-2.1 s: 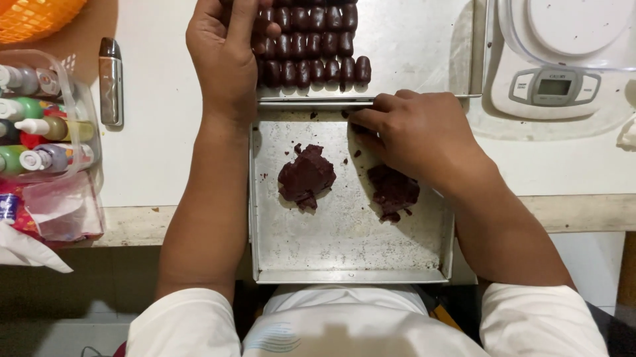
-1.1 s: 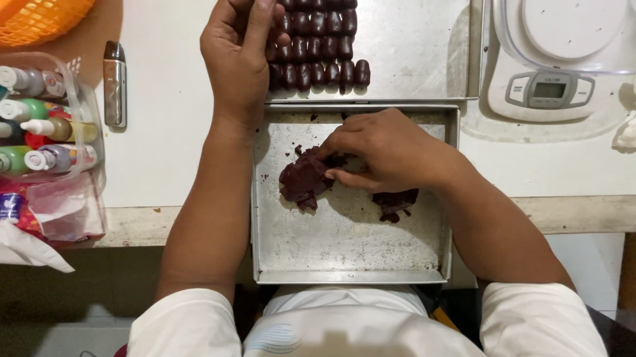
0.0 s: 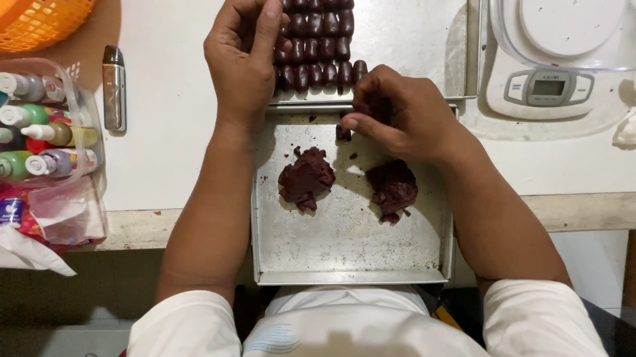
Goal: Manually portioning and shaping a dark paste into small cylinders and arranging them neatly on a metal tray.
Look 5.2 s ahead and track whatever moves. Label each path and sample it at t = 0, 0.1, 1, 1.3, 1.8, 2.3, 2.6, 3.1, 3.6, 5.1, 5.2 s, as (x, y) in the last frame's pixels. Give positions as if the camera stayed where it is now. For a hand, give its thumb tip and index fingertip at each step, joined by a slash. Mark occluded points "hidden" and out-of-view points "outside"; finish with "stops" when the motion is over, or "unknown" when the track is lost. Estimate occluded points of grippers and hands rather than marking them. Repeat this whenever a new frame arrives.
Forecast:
small portion of dark paste: (376, 105) (377, 102) (352, 123) (346, 129) (349, 132) (369, 105) (369, 101) (367, 98) (375, 85) (360, 105) (364, 108)
left hand: (275, 6)/(277, 11) (274, 7)/(278, 10) (278, 9)/(281, 10) (281, 11)/(284, 10) (351, 89)/(349, 79) (361, 122)/(361, 93) (359, 120)/(355, 94) (363, 114)/(357, 96) (370, 146)/(357, 107) (367, 134)/(351, 100) (368, 140)/(352, 93)
right hand: (346, 125)/(359, 107) (347, 119)/(363, 101) (355, 126)/(350, 112) (359, 130)/(344, 119) (347, 138)/(357, 122) (367, 108)/(362, 99) (362, 115)/(353, 91) (365, 101)/(359, 89) (383, 87)/(369, 68) (366, 108)/(360, 97) (367, 108)/(361, 100)

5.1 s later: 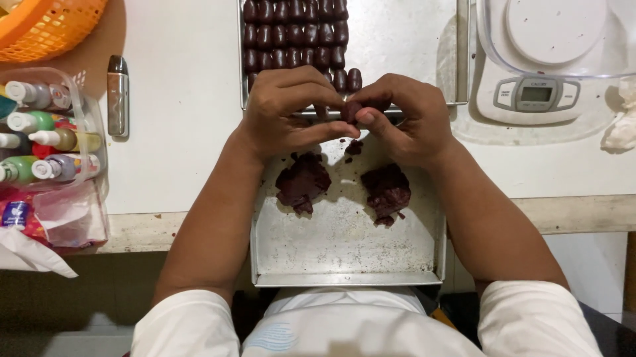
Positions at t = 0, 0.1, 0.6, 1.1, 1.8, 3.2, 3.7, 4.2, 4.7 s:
small portion of dark paste: (353, 112) (357, 115) (312, 68) (346, 84) (351, 84) (345, 82) (348, 82) (341, 100) (355, 94)
left hand: (359, 140)/(344, 107) (361, 145)/(344, 101) (320, 84)/(315, 64) (349, 102)/(344, 69) (349, 105)/(337, 80) (347, 101)/(341, 72) (345, 99)/(339, 73) (345, 114)/(339, 89) (353, 112)/(346, 76)
right hand: (358, 115)/(353, 105) (359, 115)/(354, 107) (336, 143)/(344, 137) (355, 133)/(351, 125) (366, 96)/(374, 70) (443, 118)/(435, 108) (494, 111)/(499, 91) (344, 116)/(340, 94) (361, 101)/(366, 76)

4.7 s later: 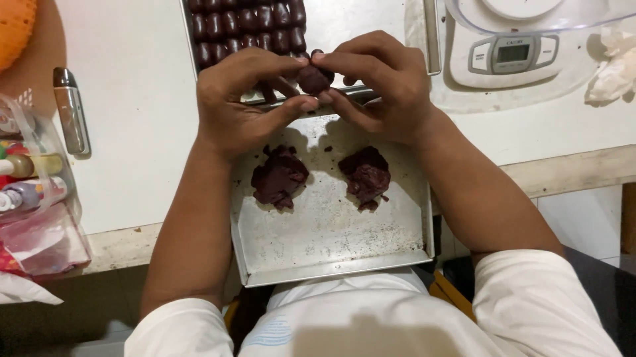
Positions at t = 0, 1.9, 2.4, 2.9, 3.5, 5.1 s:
left hand: (315, 99)/(300, 60) (283, 63)/(270, 24) (288, 65)/(279, 32) (290, 69)/(285, 44) (282, 167)/(308, 156) (225, 135)/(303, 109)

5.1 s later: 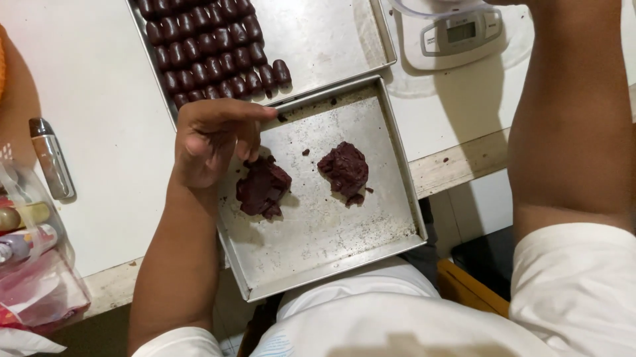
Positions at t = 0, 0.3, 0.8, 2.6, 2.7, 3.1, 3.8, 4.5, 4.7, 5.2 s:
left hand: (194, 148)/(269, 115) (240, 114)/(253, 61) (279, 109)/(267, 83) (271, 117)/(268, 79) (271, 119)/(271, 92) (277, 125)/(275, 118) (280, 128)/(278, 119) (216, 89)/(227, 51) (142, 72)/(224, 27) (97, 97)/(160, 15)

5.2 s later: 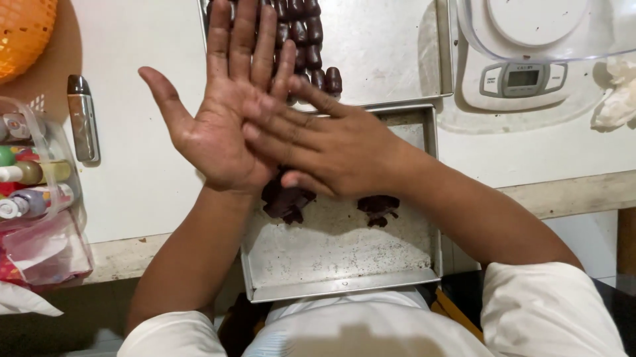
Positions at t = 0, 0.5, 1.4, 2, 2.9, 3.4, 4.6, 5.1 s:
left hand: (152, 75)/(234, 3) (169, 61)/(273, 1) (142, 75)/(249, 2) (139, 73)/outside (165, 67)/(263, 7) (165, 64)/(262, 6) (153, 54)/outside (151, 62)/outside
right hand: (279, 185)/(244, 131) (277, 171)/(246, 113) (284, 152)/(260, 96) (281, 191)/(243, 153) (283, 204)/(242, 166) (284, 207)/(240, 168) (296, 172)/(257, 126) (289, 136)/(267, 67)

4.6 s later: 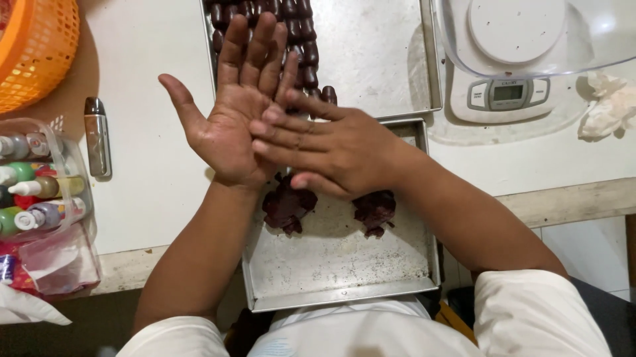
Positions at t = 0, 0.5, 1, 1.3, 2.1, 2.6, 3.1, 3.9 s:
small portion of dark paste: hidden (269, 110) hidden hidden hidden hidden (286, 124) hidden
left hand: (164, 80)/(244, 20) (161, 87)/(238, 23) (163, 83)/(231, 29) (172, 82)/(258, 28) (169, 79)/(248, 21) (200, 66)/(297, 26) (179, 74)/(272, 16) (187, 74)/(281, 28)
right hand: (293, 184)/(256, 143) (286, 151)/(266, 89) (288, 187)/(252, 139) (288, 160)/(262, 107) (286, 184)/(257, 142) (277, 175)/(254, 122) (288, 154)/(268, 98) (283, 175)/(256, 121)

